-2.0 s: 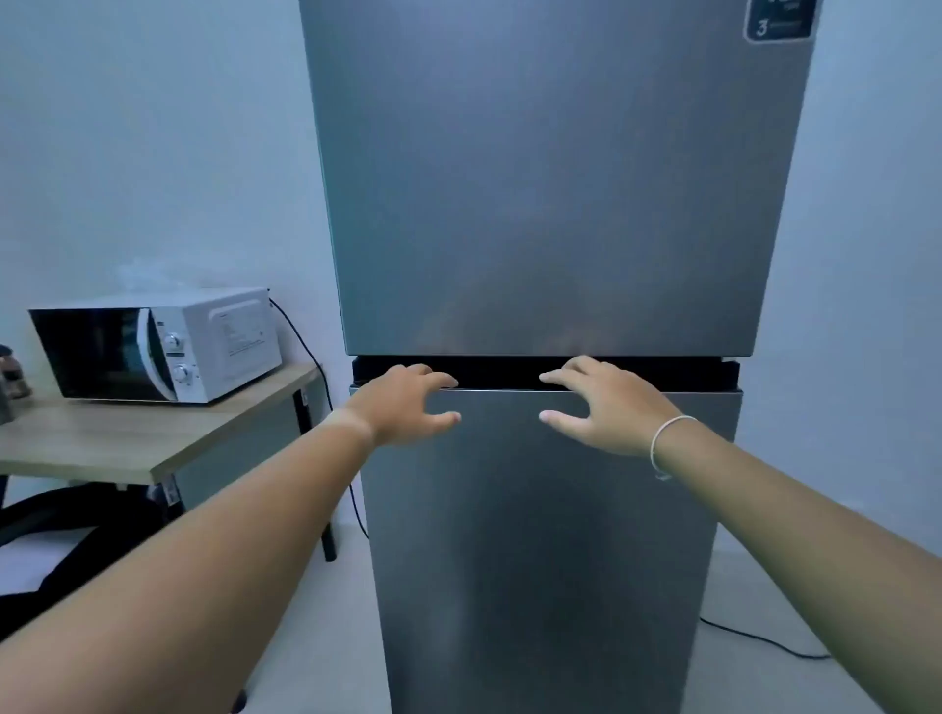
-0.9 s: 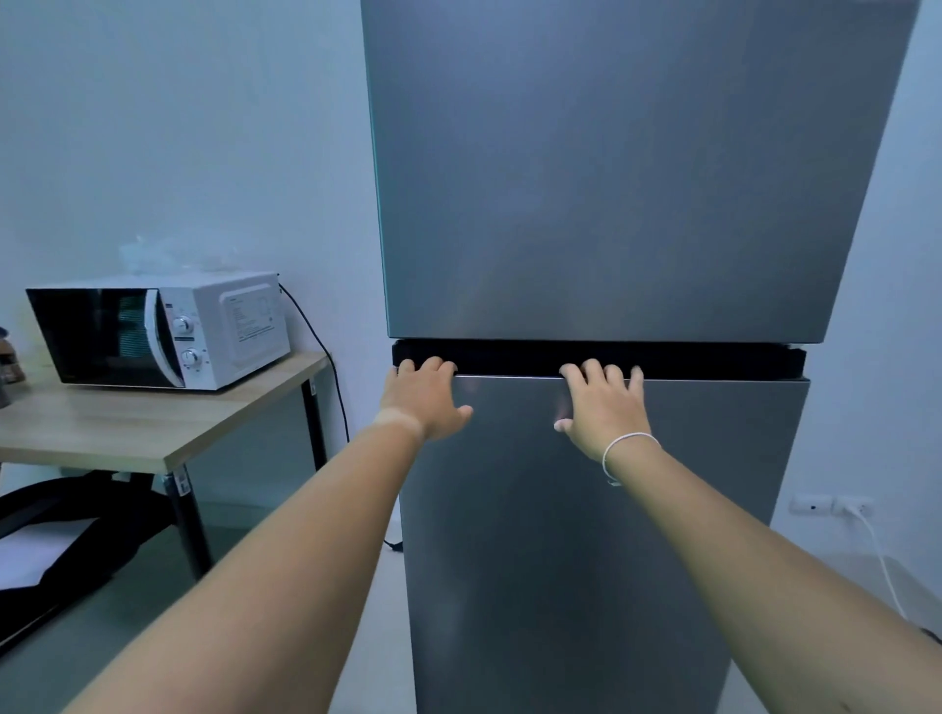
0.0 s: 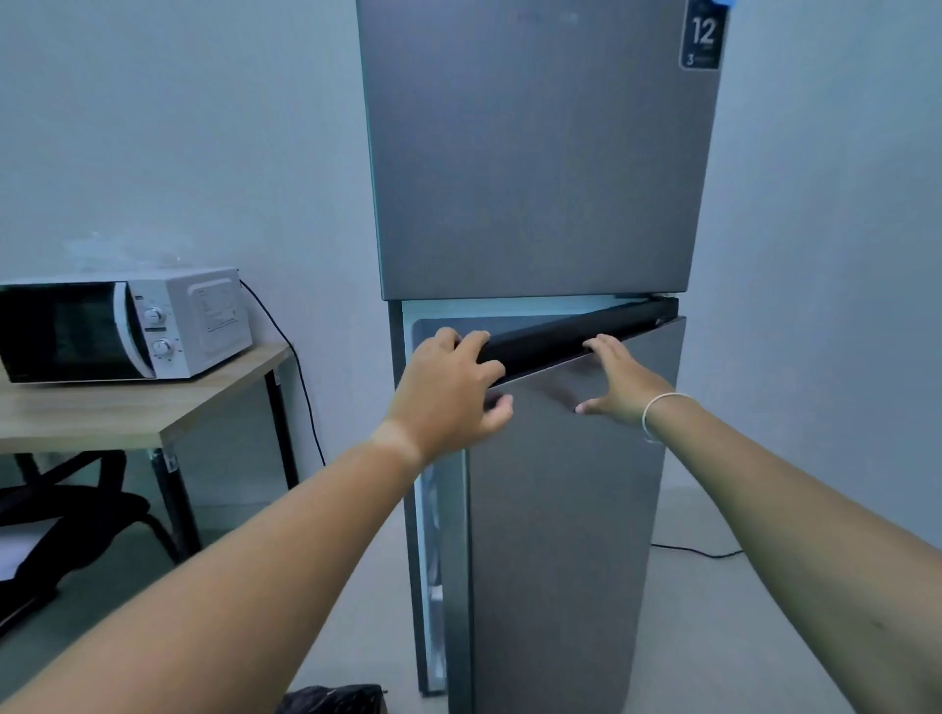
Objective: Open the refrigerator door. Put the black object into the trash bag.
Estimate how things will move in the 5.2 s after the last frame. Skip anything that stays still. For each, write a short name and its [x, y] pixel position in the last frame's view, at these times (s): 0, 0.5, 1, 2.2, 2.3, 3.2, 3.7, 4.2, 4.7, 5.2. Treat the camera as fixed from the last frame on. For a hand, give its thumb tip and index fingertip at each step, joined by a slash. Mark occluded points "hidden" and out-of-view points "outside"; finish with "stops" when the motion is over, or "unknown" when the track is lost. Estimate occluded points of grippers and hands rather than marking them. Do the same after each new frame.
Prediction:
grey lower refrigerator door: [567, 523] [661, 633] [766, 660] [801, 548] [799, 546] [771, 538] stops
left hand: [501, 400]/[481, 397] [664, 481]/[650, 399] [681, 573]/[661, 497] [900, 663]/[941, 608] [897, 661]/[937, 607] [601, 497]/[605, 453] [493, 505]/[492, 468] [476, 509]/[473, 482] [472, 443]/[468, 422] [466, 426]/[460, 407]
right hand: [575, 410]/[585, 343] [735, 415]/[720, 382] [918, 374]/[893, 397] outside outside [764, 369]/[769, 335] [582, 445]/[581, 421] [553, 516]/[553, 502] [525, 438]/[526, 424] [503, 419]/[503, 403]

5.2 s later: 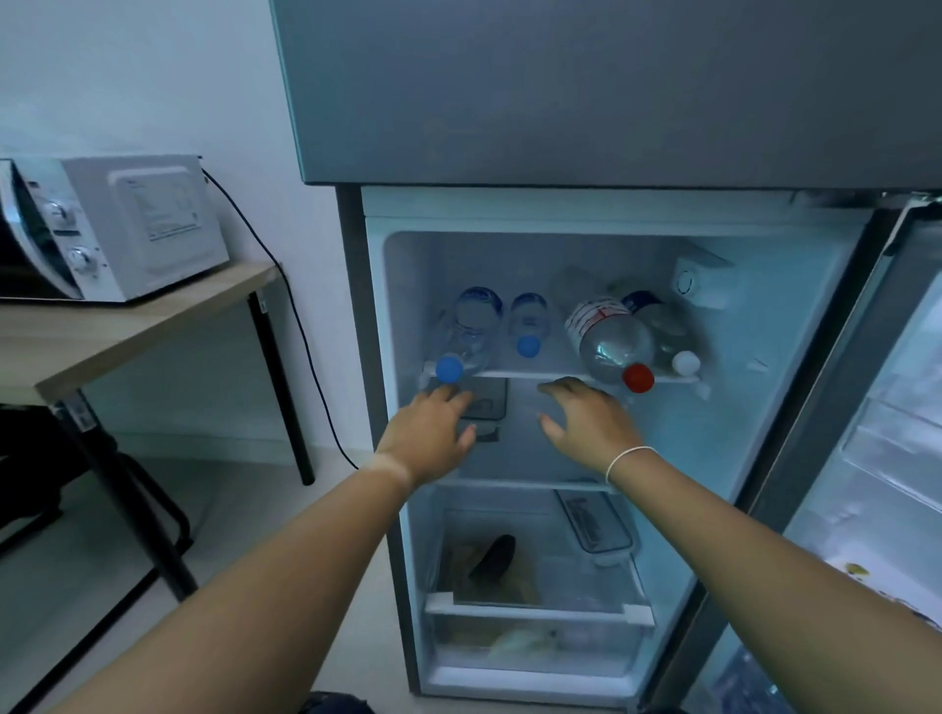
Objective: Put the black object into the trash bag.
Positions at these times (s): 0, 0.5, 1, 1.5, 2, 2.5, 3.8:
black oblong object: [493, 559] [493, 559] [493, 559] [493, 559] [497, 557] [488, 574] [364, 628]
left hand: [474, 422]/[470, 386] [474, 474]/[470, 440] [477, 526]/[474, 505] [485, 546]/[484, 542] [480, 565]/[483, 556] [483, 573]/[484, 587] [350, 644]/[367, 637]
right hand: [539, 414]/[541, 383] [530, 472]/[534, 446] [526, 525]/[532, 512] [518, 560]/[518, 552] [509, 574]/[500, 558] [502, 575]/[491, 565] [382, 623]/[376, 620]

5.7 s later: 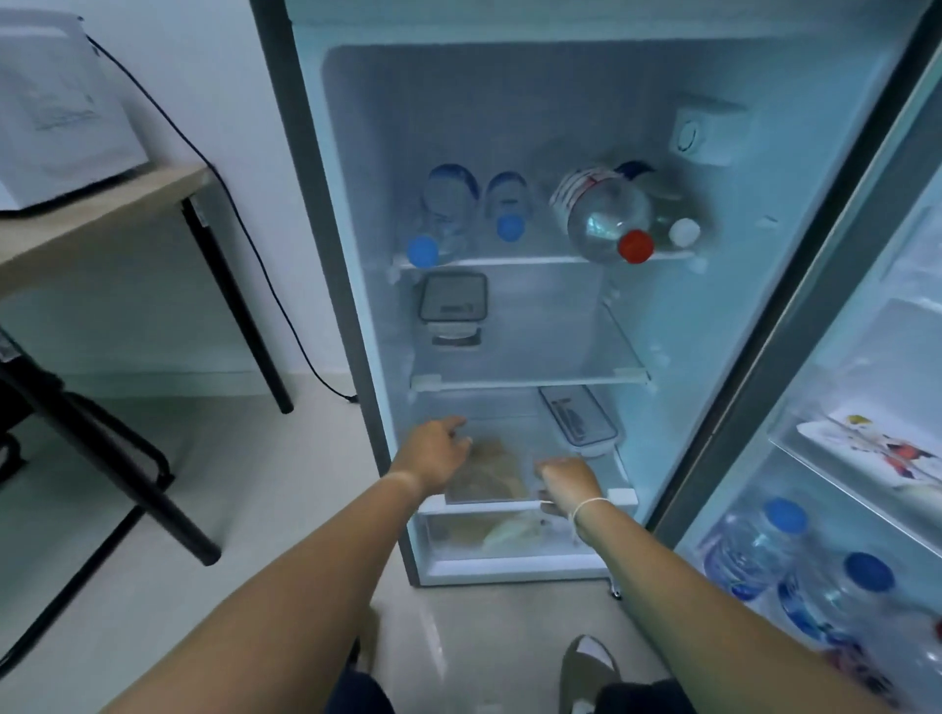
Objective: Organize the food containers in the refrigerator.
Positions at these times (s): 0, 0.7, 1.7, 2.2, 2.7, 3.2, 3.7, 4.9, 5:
long clear lidded food container: [578, 417] [578, 417] [575, 412] [567, 427] [570, 457] [575, 433] [554, 353] [527, 304] [526, 303]
left hand: [466, 439]/[462, 419] [482, 383]/[469, 357] [470, 384]/[456, 370] [467, 387]/[458, 365] [465, 390]/[457, 363] [471, 367]/[465, 349] [457, 331]/[453, 301] stops
right hand: [547, 462]/[544, 466] [578, 445]/[577, 460] [575, 437]/[577, 448] [573, 438]/[568, 460] [575, 474]/[566, 485] [599, 468]/[585, 470] [569, 383]/[561, 390] [524, 319]/[575, 334] [523, 316]/[570, 325]

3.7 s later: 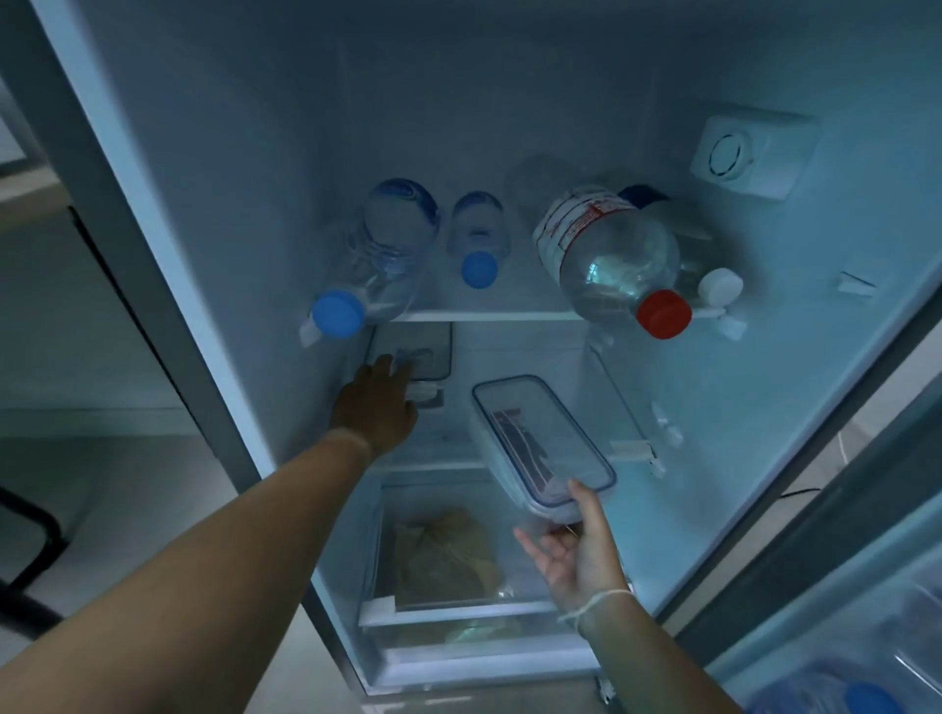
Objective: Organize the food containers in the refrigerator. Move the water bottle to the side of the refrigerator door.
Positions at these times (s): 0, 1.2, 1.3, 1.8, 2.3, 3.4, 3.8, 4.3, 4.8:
long clear lidded food container: [540, 445] [508, 364] [506, 364] stops
small blue-capped water bottle: [478, 238] [478, 238] [478, 238] [478, 238] [478, 238] [478, 238] [474, 230] [477, 232] [489, 259]
large blue-capped water bottle: [377, 258] [377, 258] [377, 258] [377, 258] [377, 258] [381, 217] [390, 234] stops
left hand: [411, 398]/[407, 356] [411, 385]/[409, 356] [410, 384]/[408, 357] [413, 383]/[414, 353] [419, 399]/[412, 344] [391, 280]/[399, 236] [407, 305]/[419, 218] [406, 301]/[415, 218] [396, 309]/[368, 196]
right hand: [559, 481]/[548, 489] [500, 377]/[562, 393] [498, 373]/[556, 382] [492, 362]/[555, 368] [468, 391]/[527, 373] [465, 277]/[471, 246] [448, 265]/[464, 214] [454, 259]/[476, 203] [475, 287]/[495, 226]

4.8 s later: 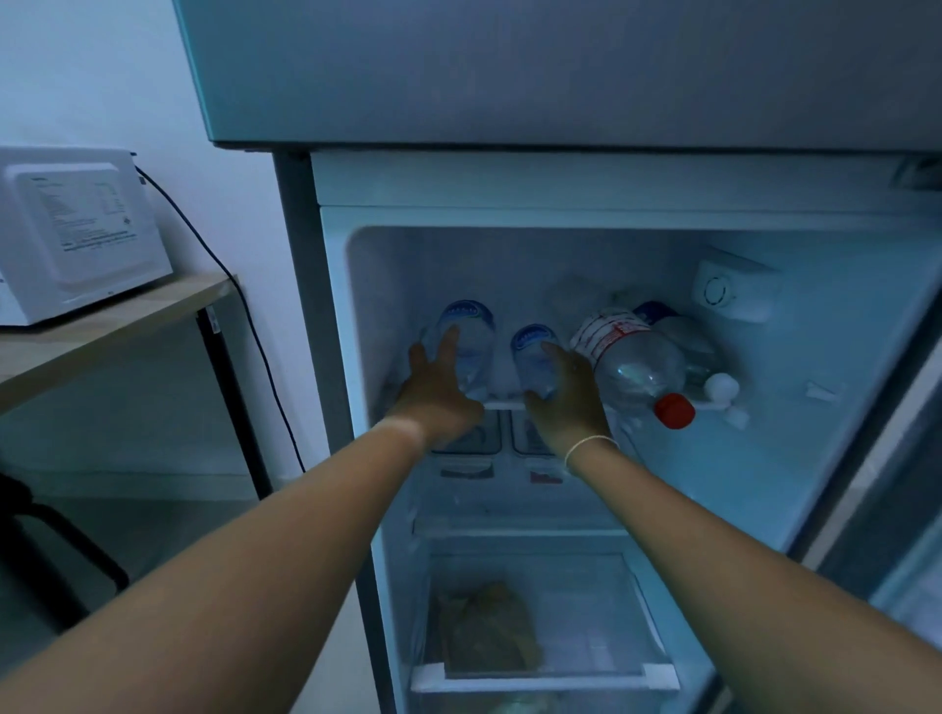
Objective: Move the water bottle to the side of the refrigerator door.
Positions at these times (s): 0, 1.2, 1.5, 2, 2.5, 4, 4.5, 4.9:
small blue-capped water bottle: [537, 361] [654, 640] [671, 662] outside outside outside outside outside
large blue-capped water bottle: [461, 346] [555, 358] [553, 361] [555, 369] stops
left hand: [473, 403]/[455, 322] [605, 426]/[558, 338] [607, 429]/[556, 342] [655, 530]/[618, 422] outside outside outside outside
right hand: [530, 386]/[544, 340] [682, 626]/[667, 559] [699, 647]/[685, 576] outside outside outside outside unknown

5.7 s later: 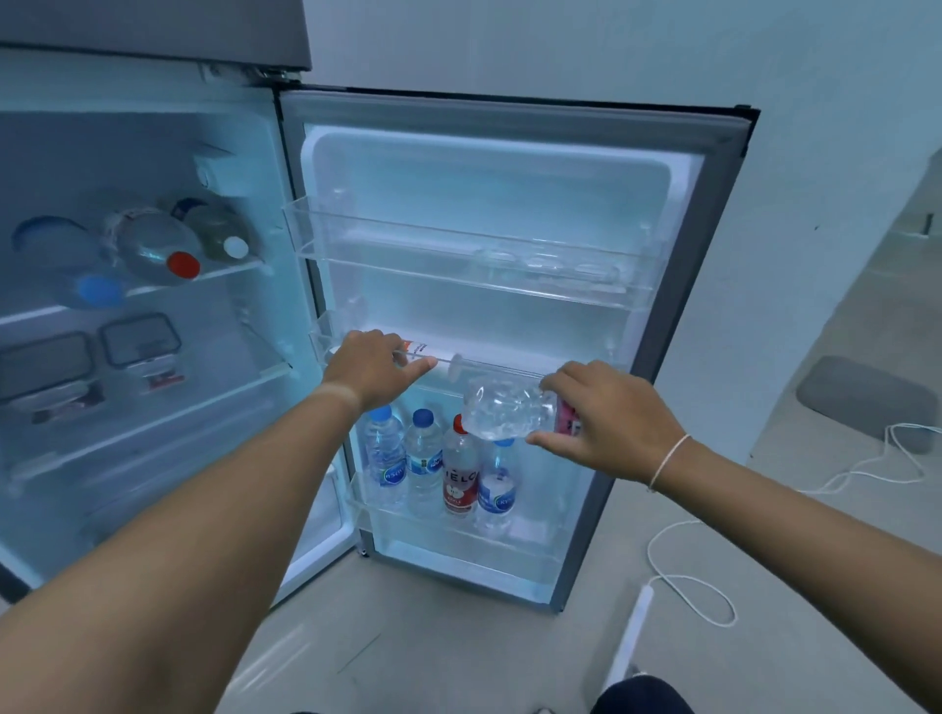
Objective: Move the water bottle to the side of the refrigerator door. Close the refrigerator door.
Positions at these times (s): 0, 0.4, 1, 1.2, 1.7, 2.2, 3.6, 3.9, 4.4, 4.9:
grey lower refrigerator door: [493, 353] [493, 353] [493, 353] [493, 353] [493, 353] [493, 353] [477, 424] [441, 473] [239, 562] [126, 489]
clear bottle with pink label: [530, 411] [547, 525] [544, 533] [538, 530] [532, 500] [540, 500] [540, 500] [540, 500] hidden hidden
left hand: [434, 354]/[401, 358] [432, 353]/[400, 361] [430, 352]/[402, 354] [429, 353]/[401, 354] [429, 353]/[400, 357] [429, 355]/[402, 353] [402, 420]/[390, 394] [347, 444]/[359, 444] outside outside
right hand: [523, 434]/[538, 387] [529, 517]/[555, 530] [527, 533]/[542, 529] [527, 532]/[539, 530] [533, 484]/[540, 484] [562, 477]/[553, 460] [639, 413]/[643, 398] [544, 511]/[579, 476] [276, 645]/[280, 615] outside

